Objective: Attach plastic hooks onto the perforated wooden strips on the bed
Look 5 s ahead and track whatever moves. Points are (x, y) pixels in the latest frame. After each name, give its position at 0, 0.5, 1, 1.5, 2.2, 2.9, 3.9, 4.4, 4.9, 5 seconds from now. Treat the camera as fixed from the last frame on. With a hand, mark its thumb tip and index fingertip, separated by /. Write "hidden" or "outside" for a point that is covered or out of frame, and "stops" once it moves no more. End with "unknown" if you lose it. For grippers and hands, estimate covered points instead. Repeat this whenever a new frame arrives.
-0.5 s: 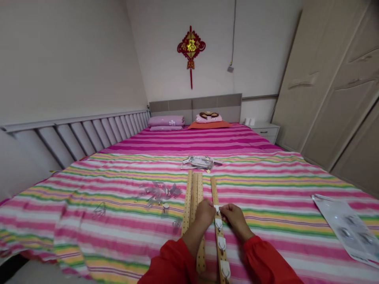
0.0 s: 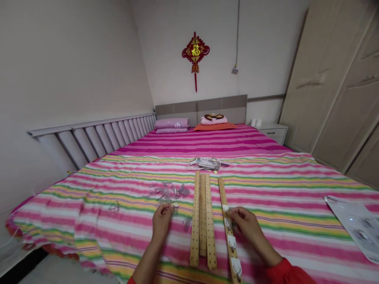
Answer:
white plastic hook: (174, 206) (174, 209) (176, 207) (177, 209) (207, 215) (225, 196) stops
left hand: (173, 206)/(172, 206) (172, 211)/(173, 210) (172, 213)/(175, 211) (172, 212)/(174, 211) (202, 215)/(202, 215) (223, 195)/(223, 195) (220, 196)/(222, 196) (219, 195)/(219, 194) unknown
right hand: (228, 210)/(229, 216) (183, 207)/(181, 209) (179, 206)/(177, 206) (182, 202)/(180, 204) (210, 216)/(210, 219) (228, 194)/(230, 198) (226, 194)/(230, 199) (228, 193)/(231, 201) (231, 197)/(233, 205) (231, 197)/(233, 205)

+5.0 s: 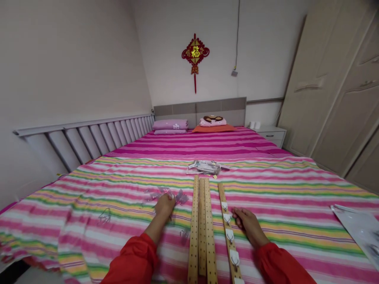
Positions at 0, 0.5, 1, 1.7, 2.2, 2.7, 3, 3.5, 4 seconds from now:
white plastic hook: (171, 196) (167, 195) (180, 203) (220, 245) (232, 261) (239, 265) (239, 216) (229, 192) (226, 192)
left hand: (174, 199)/(172, 202) (166, 198)/(165, 201) (179, 202)/(176, 207) (208, 225)/(209, 225) (220, 248)/(217, 250) (226, 252)/(226, 252) (227, 207)/(226, 209) (225, 198)/(229, 195) (222, 197)/(228, 197)
right hand: (233, 206)/(235, 215) (234, 205)/(236, 214) (208, 214)/(209, 215) (218, 221)/(215, 219) (232, 235)/(227, 234) (231, 252)/(233, 257) (236, 214)/(237, 217) (227, 193)/(229, 195) (226, 193)/(228, 195)

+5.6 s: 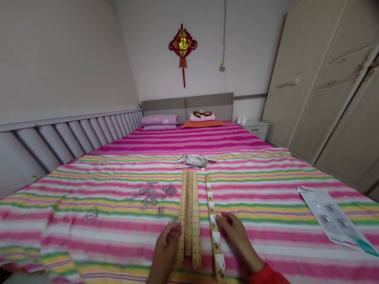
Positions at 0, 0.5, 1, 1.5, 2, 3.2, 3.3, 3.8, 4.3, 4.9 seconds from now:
perforated wooden strip with white hooks: (214, 223) (214, 229) (215, 236) (213, 238) (215, 241) stops
clear plastic hook: hidden (171, 225) (171, 225) (170, 227) (180, 227) (213, 247) (216, 240) (212, 222) (208, 184) (208, 183)
left hand: (179, 231)/(179, 224) (164, 263)/(166, 258) (168, 236)/(166, 232) (171, 225)/(168, 231) (177, 234)/(177, 238) (201, 244)/(210, 242) (199, 238)/(210, 234) (211, 224)/(209, 221) (206, 185)/(206, 183) (203, 184)/(205, 183)

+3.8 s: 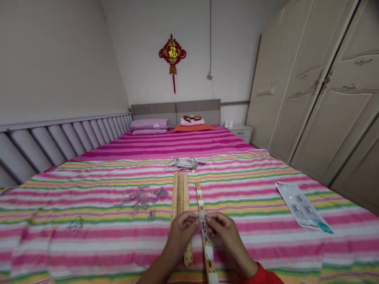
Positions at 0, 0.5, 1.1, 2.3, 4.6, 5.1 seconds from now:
perforated wooden strip with white hooks: (206, 238) (206, 238) (206, 238) (206, 238) (246, 224) (273, 211)
clear plastic hook: (202, 219) (199, 185) (198, 185) (247, 173) stops
left hand: (201, 220)/(199, 218) (196, 186)/(196, 184) (194, 186)/(196, 185) (188, 190)/(188, 186) (163, 229)/(164, 227) (163, 229)/(164, 227)
right hand: (206, 216)/(206, 219) (201, 182)/(203, 184) (201, 183)/(202, 184) (209, 186)/(211, 192) (263, 280)/(256, 262) (285, 249)/(281, 242)

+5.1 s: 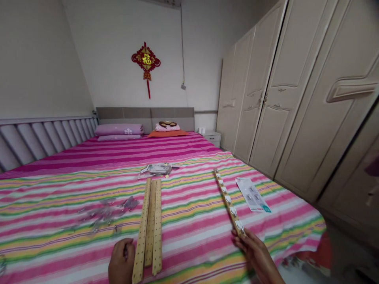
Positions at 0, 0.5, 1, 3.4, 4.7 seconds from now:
perforated wooden strip: (158, 225) (158, 225) (158, 225) (173, 235) (172, 230)
clear plastic hook: hidden hidden hidden (132, 261) outside
left hand: (130, 244)/(132, 242) (130, 244)/(133, 242) (129, 244)/(133, 243) (133, 260)/(137, 253) outside
right hand: (240, 233)/(238, 229) (243, 238)/(244, 232) (171, 274)/outside outside (181, 279)/(180, 281)

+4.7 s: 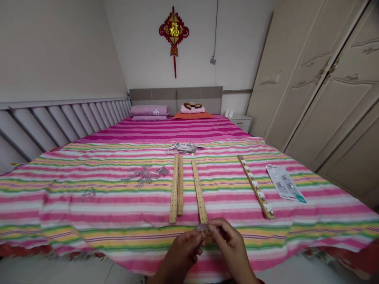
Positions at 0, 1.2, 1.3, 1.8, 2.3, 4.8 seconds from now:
clear plastic hook: (203, 230) (206, 222) (205, 221) (204, 223) (205, 226) hidden
left hand: (202, 233)/(203, 237) (201, 220)/(200, 225) (202, 218)/(201, 224) (207, 214)/(205, 222) (207, 215)/(204, 224) (155, 199)/(152, 204)
right hand: (209, 225)/(208, 227) (205, 211)/(208, 216) (205, 210)/(208, 215) (204, 211)/(207, 215) (207, 212)/(208, 214) (192, 221)/(193, 225)

